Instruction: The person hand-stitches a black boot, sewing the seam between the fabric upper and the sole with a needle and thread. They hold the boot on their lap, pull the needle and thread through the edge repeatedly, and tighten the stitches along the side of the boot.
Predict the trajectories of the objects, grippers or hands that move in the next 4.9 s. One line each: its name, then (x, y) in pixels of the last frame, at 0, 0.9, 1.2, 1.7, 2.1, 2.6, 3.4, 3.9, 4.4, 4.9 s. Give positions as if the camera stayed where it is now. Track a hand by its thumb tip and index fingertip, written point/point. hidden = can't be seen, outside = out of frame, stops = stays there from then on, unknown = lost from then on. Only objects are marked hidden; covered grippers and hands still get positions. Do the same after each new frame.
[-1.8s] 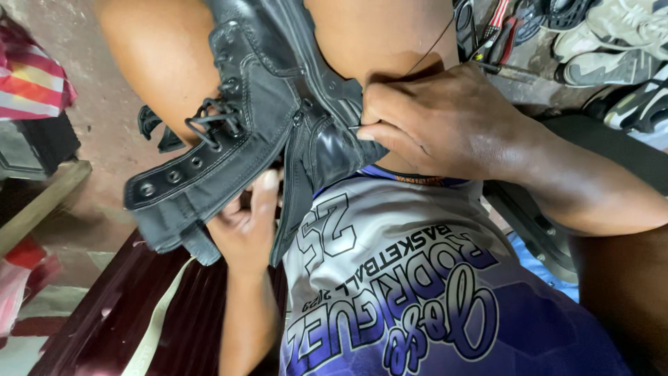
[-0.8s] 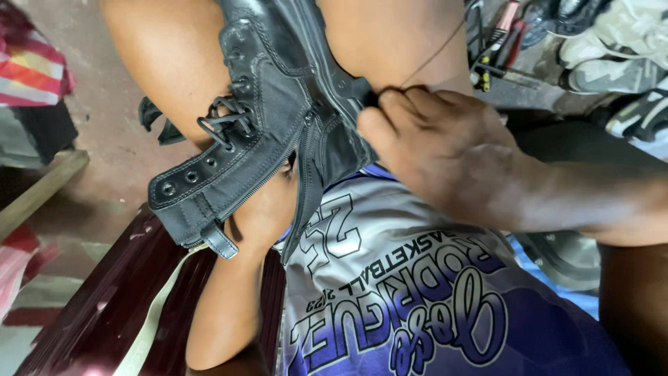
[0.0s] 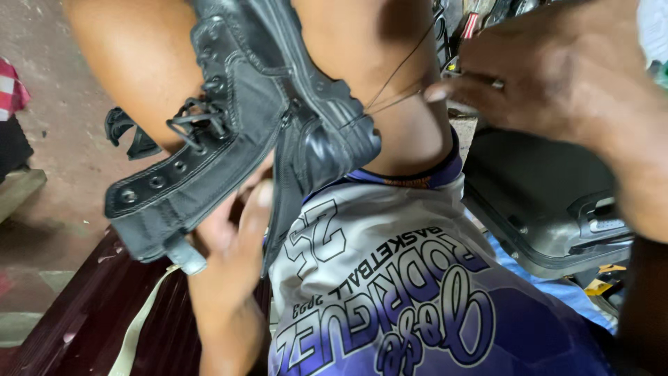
black lace-up boot: (255, 119) (229, 112) (224, 110) (235, 106) (232, 110) (251, 118) (259, 109) (255, 110) (252, 119) (258, 118)
stitching awl: (472, 79) (354, 148) (368, 145) (375, 142) (380, 139) (387, 136) (363, 129) (373, 126) (384, 115) (401, 99)
black thread: (395, 96) (344, 143) (310, 162) (384, 91) (399, 77) (412, 70) (409, 73) (409, 63) (394, 88) (379, 114)
left hand: (266, 191)/(263, 167) (283, 163)/(270, 109) (345, 171)/(287, 73) (366, 164)/(283, 55) (354, 163)/(296, 82) (232, 206)/(226, 186) (171, 220)/(161, 254) (271, 164)/(268, 127) (266, 176)/(265, 175) (279, 168)/(275, 132)
right hand: (436, 106)/(485, 83) (349, 163)/(360, 134) (361, 169)/(362, 142) (483, 42)/outside (373, 149)/(356, 119) (364, 173)/(356, 106) (322, 160)/(331, 103) (352, 166)/(340, 80) (362, 155)/(371, 108) (411, 97)/(399, 115)

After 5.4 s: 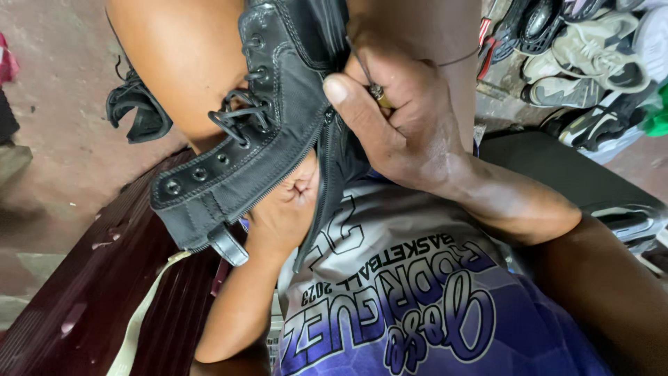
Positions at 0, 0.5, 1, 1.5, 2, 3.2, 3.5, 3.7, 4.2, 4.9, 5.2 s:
black lace-up boot: (294, 111) (296, 109) (289, 110) (289, 112) (302, 121) (332, 103) (341, 35) (325, 20) (312, 36) (300, 77) (291, 97)
stitching awl: (376, 92) (375, 108) (375, 121) (369, 117) hidden (444, 86) (440, 40) (424, 32) (431, 36) (444, 44) (451, 49)
black thread: (455, 62) (455, 62) (455, 62) (455, 62) (455, 62) hidden hidden hidden hidden (441, 22) (401, 69)
left hand: (315, 162)/(299, 182) (306, 158)/(302, 167) (319, 145)/(305, 111) (329, 152)/(320, 132) (339, 156)/(315, 144) (335, 140)/(333, 126) (315, 113)/(325, 100) (301, 80)/(317, 81) (325, 65)/(321, 59) (312, 114)/(305, 106) (300, 131)/(299, 110)
right hand: (336, 83)/(369, 111) (384, 55)/(382, 76) (412, 131)/(388, 112) (405, 141)/(389, 118) (420, 146)/(409, 129) (423, 100)/(422, 89) (415, 53)/(416, 51) (395, 41)/(392, 45) (382, 50)/(374, 42) (376, 105)/(408, 89) (436, 73)/(466, 43)

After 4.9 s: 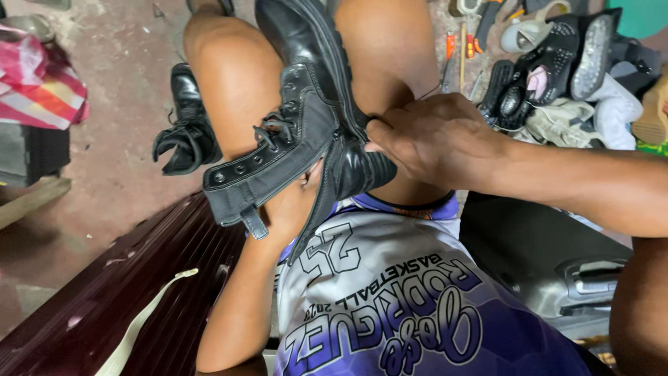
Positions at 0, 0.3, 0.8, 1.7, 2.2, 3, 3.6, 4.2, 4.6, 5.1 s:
black lace-up boot: (313, 129) (306, 137) (292, 139) (277, 135) (283, 135) (293, 141) (240, 130) (250, 127) (236, 122) (243, 148)
stitching awl: (430, 110) (434, 112) (424, 151) (343, 173) (363, 172) (397, 169) (330, 172) (319, 167) (318, 160) (355, 158)
black thread: (426, 94) (395, 127) (383, 138) (414, 124) (397, 110) (413, 107) (360, 115) (363, 114) (355, 106) (359, 123)
left hand: (321, 162)/(316, 155) (310, 170)/(310, 154) (378, 206)/(367, 177) (361, 193)/(321, 110) (370, 191)/(315, 103) (256, 232)/(257, 215) (234, 193)/(233, 181) (207, 208)/(193, 186) (250, 192)/(261, 170) (238, 188)/(245, 173)
right hand: (374, 153)/(401, 141) (423, 129)/(446, 108) (401, 173)/(449, 155) (348, 185)/(353, 173) unknown

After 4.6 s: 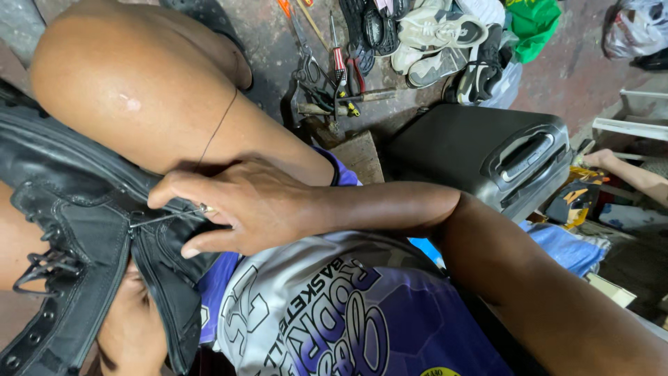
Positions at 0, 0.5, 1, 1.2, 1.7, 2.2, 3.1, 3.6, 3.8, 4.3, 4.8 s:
black lace-up boot: (96, 221) (131, 234) (160, 214) (111, 226) (89, 245) (139, 235) (193, 221) (211, 216) (206, 208) (222, 196) (211, 199)
stitching awl: (204, 210) (234, 189) (268, 167) (189, 215) (127, 231) (297, 117) (247, 198) (267, 178) (275, 171) (295, 152) (287, 157)
black thread: (217, 127) (219, 151) (222, 186) (222, 136) (222, 136) (222, 136) (222, 136) (222, 136) (222, 136) (226, 126) (230, 115)
left hand: (172, 267)/(170, 240) (169, 261)/(166, 243) (197, 249)/(191, 246) (179, 281)/(162, 250) (158, 293)/(133, 271) (196, 249)/(175, 240) (230, 243)/(195, 219) (261, 228)/(238, 223) (258, 221)/(237, 212) (189, 342)/(181, 332) (233, 248)/(229, 233)
right hand: (192, 260)/(152, 201) (251, 229)/(199, 167) (242, 190)/(249, 181) (155, 245)/(175, 237) (86, 253)/(135, 238) (271, 124)/(252, 109) (299, 196)/(256, 191) (276, 208)/(260, 190) (259, 195)/(246, 186) (283, 170)/(285, 153) (273, 175)/(274, 159)

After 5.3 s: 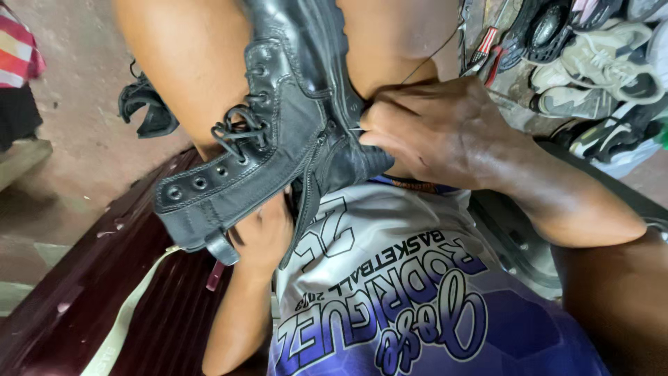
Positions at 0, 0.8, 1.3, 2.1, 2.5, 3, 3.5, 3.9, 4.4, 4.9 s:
black lace-up boot: (296, 125) (297, 125) (311, 113) (281, 119) (281, 119) (260, 114) (265, 118) (279, 123) (284, 113) (284, 119)
stitching awl: (358, 129) (383, 116) (399, 107) (432, 129) (366, 126) (338, 150) (563, 84) (469, 110) (388, 133) (377, 138)
black thread: (428, 59) (428, 60) (434, 49) (384, 129) (438, 46) (327, 156) (408, 73) (424, 58) (411, 54) (420, 55)
left hand: (274, 184)/(274, 168) (300, 150)/(284, 132) (314, 142)/(303, 118) (371, 192)/(362, 172) (302, 158)/(295, 132) (366, 177)/(304, 72) (378, 171)/(301, 61) (311, 232)/(290, 211) (282, 171)/(282, 157) (226, 198)/(226, 202)
right hand: (364, 144)/(377, 128) (376, 137)/(376, 129) (389, 127)/(434, 100) (405, 152)/(458, 124) (371, 149)/(372, 118) (340, 141)/(334, 118) (479, 115)/(481, 100) (396, 138)/(383, 107) (350, 176)/(351, 107) (328, 166)/(341, 113)

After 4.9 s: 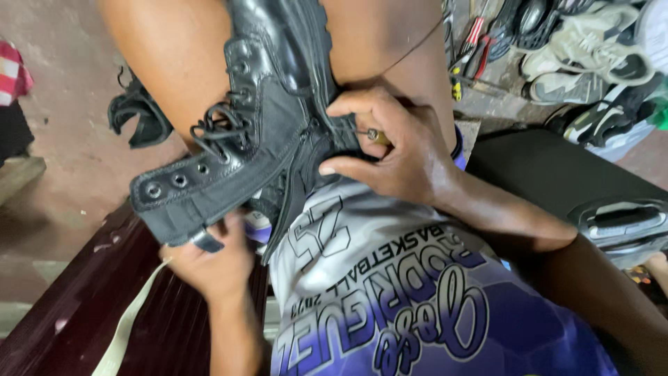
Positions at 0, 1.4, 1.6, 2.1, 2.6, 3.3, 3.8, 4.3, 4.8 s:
black lace-up boot: (280, 121) (279, 135) (285, 135) (296, 148) (283, 122) (259, 148) (268, 138) (299, 143) (309, 146)
stitching awl: (374, 135) (448, 112) (427, 114) (378, 117) (420, 72) (436, 79) (441, 157) (360, 151) (364, 148)
black thread: (411, 50) (397, 128) (408, 111) (439, 67) (420, 99) (394, 143) (435, 98) stops
left hand: (225, 204)/(226, 208) (292, 178)/(291, 160) (301, 173)/(297, 148) (310, 176)/(303, 152) (316, 160)/(300, 126) (284, 194)/(268, 175) (294, 186)/(278, 157) (319, 178)/(310, 148) (329, 175)/(320, 147)
right hand: (327, 166)/(337, 111) (406, 131)/(416, 135) (417, 109)/(421, 132) (343, 116)/(377, 134) (438, 92)/(404, 111) (447, 89)/(421, 80) (398, 144)/(385, 135) (393, 179)/(376, 144) (403, 173)/(378, 144)

